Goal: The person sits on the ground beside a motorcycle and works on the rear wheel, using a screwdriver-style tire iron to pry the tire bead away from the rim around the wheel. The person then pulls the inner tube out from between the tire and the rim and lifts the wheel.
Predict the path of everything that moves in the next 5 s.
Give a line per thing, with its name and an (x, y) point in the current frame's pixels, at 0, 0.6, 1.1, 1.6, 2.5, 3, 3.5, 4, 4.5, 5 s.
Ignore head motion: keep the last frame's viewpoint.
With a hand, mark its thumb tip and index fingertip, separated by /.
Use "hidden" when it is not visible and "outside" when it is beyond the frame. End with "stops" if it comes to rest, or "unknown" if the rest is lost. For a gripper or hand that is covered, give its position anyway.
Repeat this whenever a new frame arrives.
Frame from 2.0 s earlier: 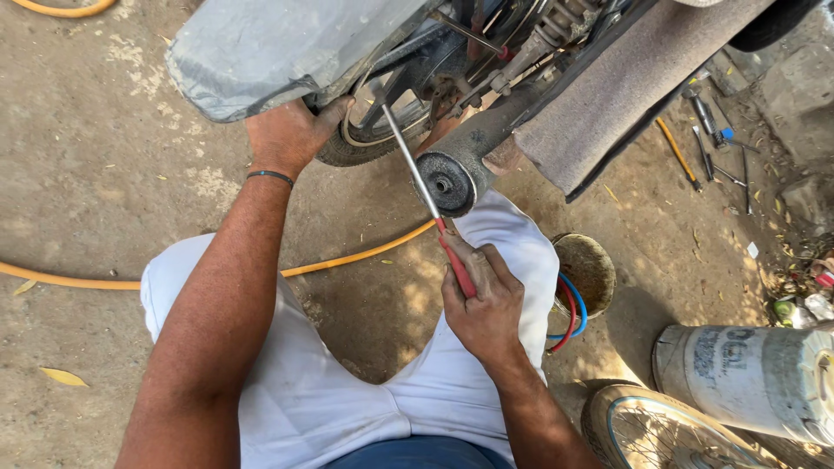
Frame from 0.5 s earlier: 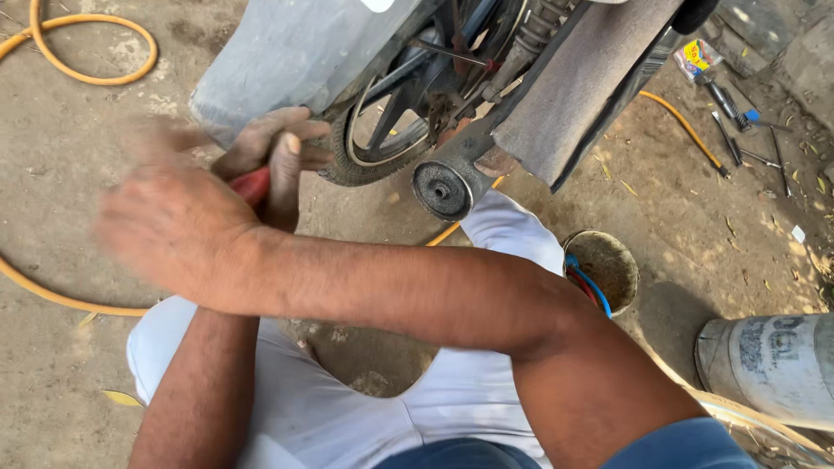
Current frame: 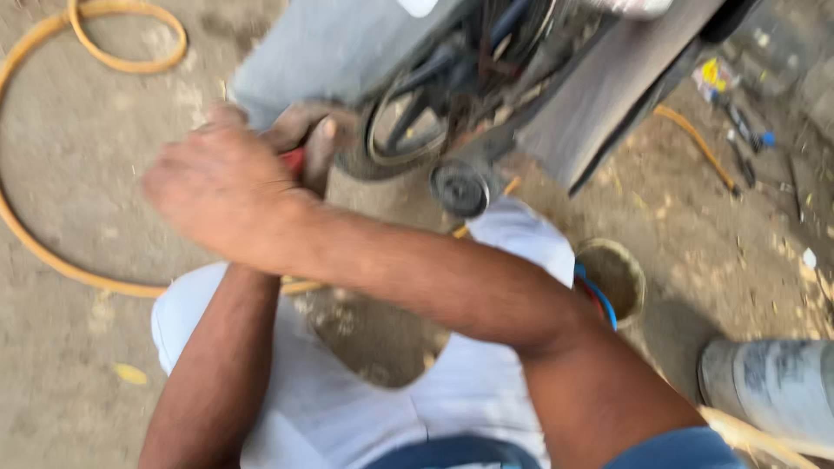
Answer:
large red-handled tire iron: (294, 159) (321, 148) (330, 136) (361, 155) (451, 195) (406, 165) (435, 115) (323, 100) (368, 140) (362, 137)
left hand: (333, 136)/(333, 104) (355, 104)/(372, 117) (380, 83)/(393, 103) (403, 104)/(411, 109) (464, 178)/(468, 165) (439, 133)/(411, 163) (468, 147)/(430, 174) (370, 41)/(391, 80) (410, 93)/(415, 110) (410, 85)/(410, 91)
right hand: (188, 207)/(188, 199) (280, 317)/(294, 268) (182, 191)/(181, 175) (236, 284)/(250, 269) (299, 250)/(317, 237) (338, 292)/(369, 271) (353, 262)/(386, 244) (144, 254)/(146, 240) (240, 219)/(232, 211) (251, 197)/(259, 198)

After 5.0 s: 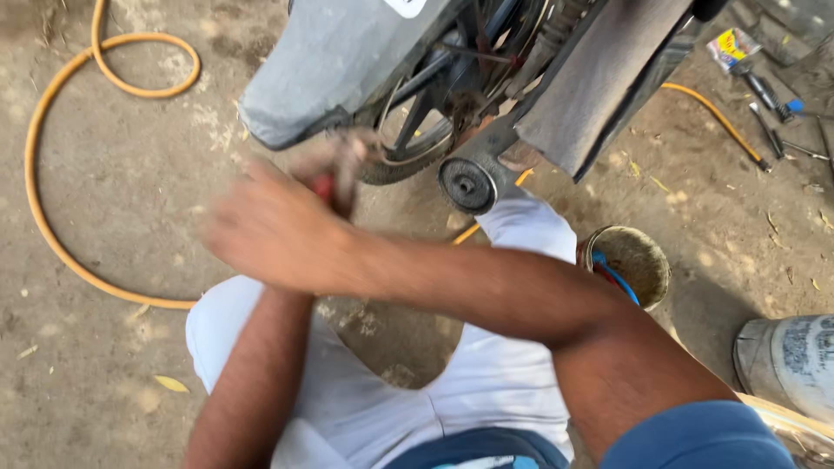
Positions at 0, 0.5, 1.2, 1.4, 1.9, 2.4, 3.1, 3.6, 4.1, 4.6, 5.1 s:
large red-handled tire iron: (323, 186) (345, 197) (339, 176) (323, 176) (382, 207) (422, 212) (413, 219) (387, 169) (357, 197) (356, 209) (388, 265)
left hand: (358, 139)/(362, 141) (376, 149)/(384, 144) (337, 185)/(317, 158) (299, 180)/(314, 206) (406, 245)/(413, 254) (467, 246)/(470, 247) (460, 240)/(460, 243) (433, 172)/(431, 175) (373, 206)/(371, 222) (342, 230)/(331, 236) (380, 284)/(367, 277)
right hand: (242, 241)/(249, 241) (293, 264)/(295, 255) (268, 265)/(255, 246) (348, 284)/(335, 246) (510, 197)/(501, 217) (505, 195)/(503, 210) (502, 207)/(501, 218) (515, 211)/(512, 214) (520, 207)/(517, 212) (507, 200)/(502, 209) (508, 278)/(520, 283)

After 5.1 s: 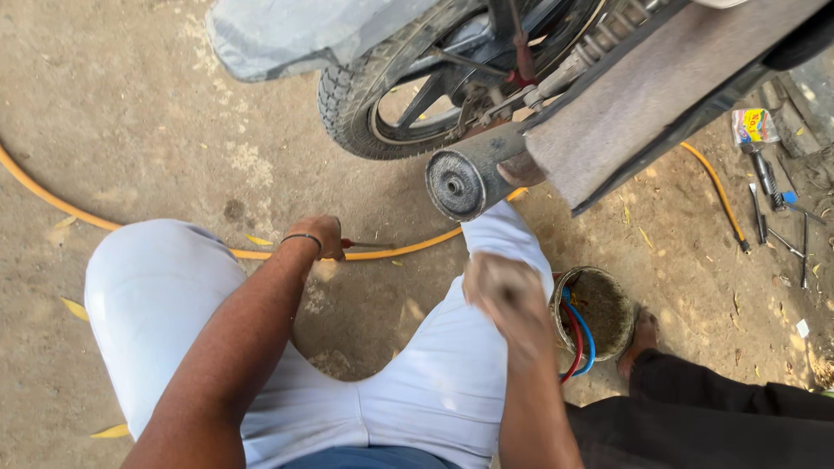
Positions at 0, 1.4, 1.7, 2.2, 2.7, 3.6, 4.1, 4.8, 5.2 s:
large red-handled tire iron: (356, 244) (364, 233) (362, 256) (344, 222) (339, 222) (341, 199) (349, 210) (269, 168) (301, 143)
slim red-handled screwdriver: (476, 65) (476, 65) (476, 65) (476, 65) (428, 146) (382, 299) stops
left hand: (341, 261)/(330, 250) (360, 289)/(361, 304) (365, 311)/(363, 328) (325, 257)/(323, 272) (315, 245)/(312, 262) (301, 247)/(336, 247) (329, 251)/(352, 255) (302, 158)/(313, 156) (311, 141)/(322, 144)
right hand: (471, 299)/(483, 306) (358, 222)/(357, 205) (357, 246)/(353, 238) (427, 164)/(427, 165) (387, 163)/(385, 171) (345, 177)/(351, 149) (336, 171)/(338, 166) (281, 123)/(311, 162) (181, 178)/(186, 174)

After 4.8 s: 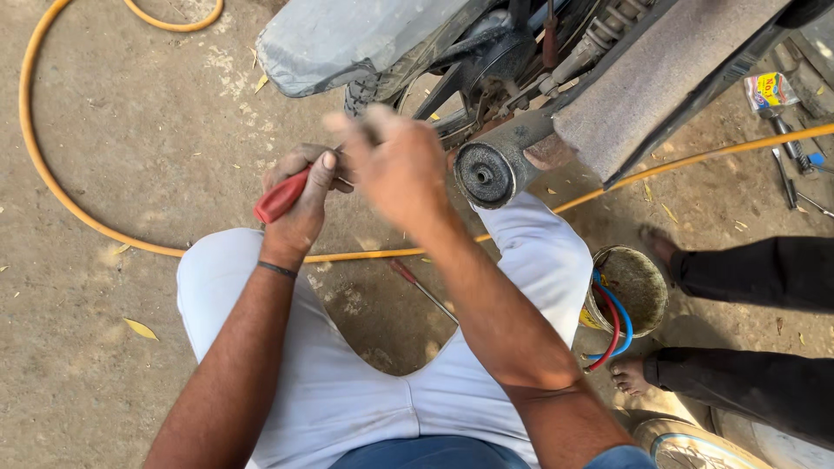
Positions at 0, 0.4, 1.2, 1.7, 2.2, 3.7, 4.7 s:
large red-handled tire iron: (310, 175) (337, 149) (355, 134) (348, 199) (378, 327) (420, 190) (350, 126)
left hand: (340, 163)/(348, 161) (347, 146)/(354, 149) (346, 150)/(359, 146) (345, 189)/(351, 199) (418, 338)/(406, 326) (448, 225)/(444, 203) (329, 153)/(347, 158)
right hand: (325, 131)/(352, 164) (235, 192)/(237, 188) (223, 219)/(228, 203) (517, 261)/(517, 260) (448, 236)/(463, 201) (457, 241)/(462, 237) (181, 288)/(188, 261)

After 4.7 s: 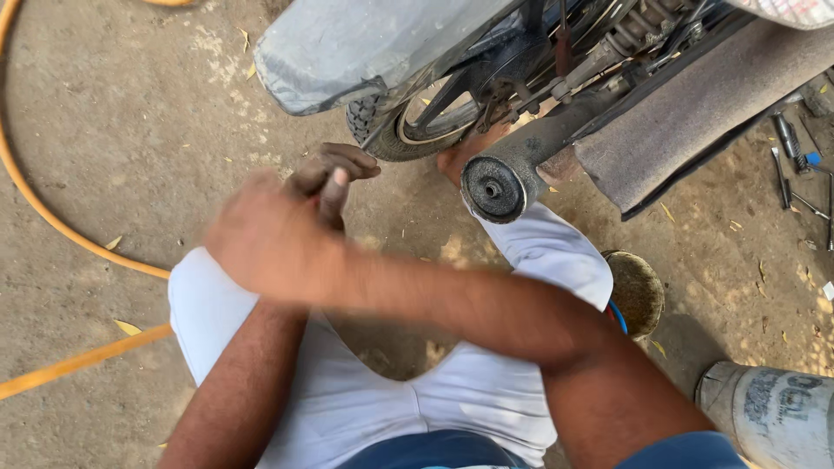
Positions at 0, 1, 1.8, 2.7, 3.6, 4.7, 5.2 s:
large red-handled tire iron: (365, 143) (340, 192) (302, 165) (313, 154) (366, 184) (355, 185) (373, 215)
left hand: (343, 172)/(360, 175) (375, 172)/(382, 154) (331, 126)/(350, 163) (354, 113)/(358, 150) (403, 159)/(389, 169) (318, 152)/(332, 155) (387, 242)/(393, 239)
right hand: (189, 309)/(197, 281) (242, 277)/(248, 275) (196, 267)/(206, 261) (215, 236)/(226, 237) (258, 350)/(265, 339) (346, 243)/(354, 190) (504, 16)/outside

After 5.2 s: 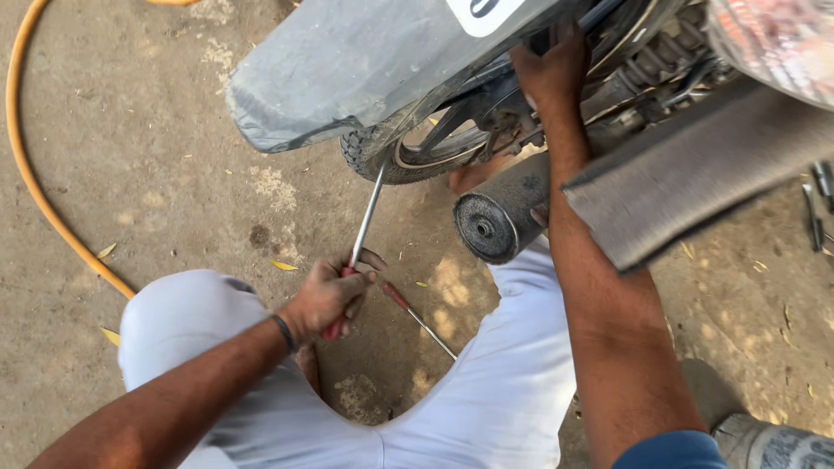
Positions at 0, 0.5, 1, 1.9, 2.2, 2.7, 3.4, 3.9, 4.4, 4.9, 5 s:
large red-handled tire iron: (360, 245) (407, 246) (440, 225) (421, 181) (389, 185) (344, 222) (354, 240) (352, 265) stops
dark red-handled screwdriver: (581, 74) (581, 74) (581, 74) (581, 74) (581, 74) (581, 74) (581, 74) (581, 74) (554, 59) (526, 43) hidden
motorcycle rear wheel with tire: (476, 98) (476, 98) (476, 98) (476, 98) (476, 98) (476, 98) (476, 98) (476, 98) (488, 101) (476, 109) (467, 113)
left hand: (372, 275)/(380, 270) (429, 275)/(433, 286) (472, 229)/(470, 238) (453, 203)/(453, 199) (404, 217)/(392, 213) (327, 245)/(313, 250) (345, 251)/(334, 264) (363, 219)/(345, 202) (378, 189)/(349, 144) (392, 187)/(370, 145) (387, 191)/(371, 152)
right hand: (513, 44)/(566, 3) (518, 42)/(526, 40) (522, 33)/(526, 33) (543, 19)/(562, 20) (551, 8)/outside (544, 19)/outside (533, 109)/(554, 88) (531, 107)/(532, 102) (570, 58)/(520, 80) (490, 67)/(495, 65) (459, 80)/(470, 72)

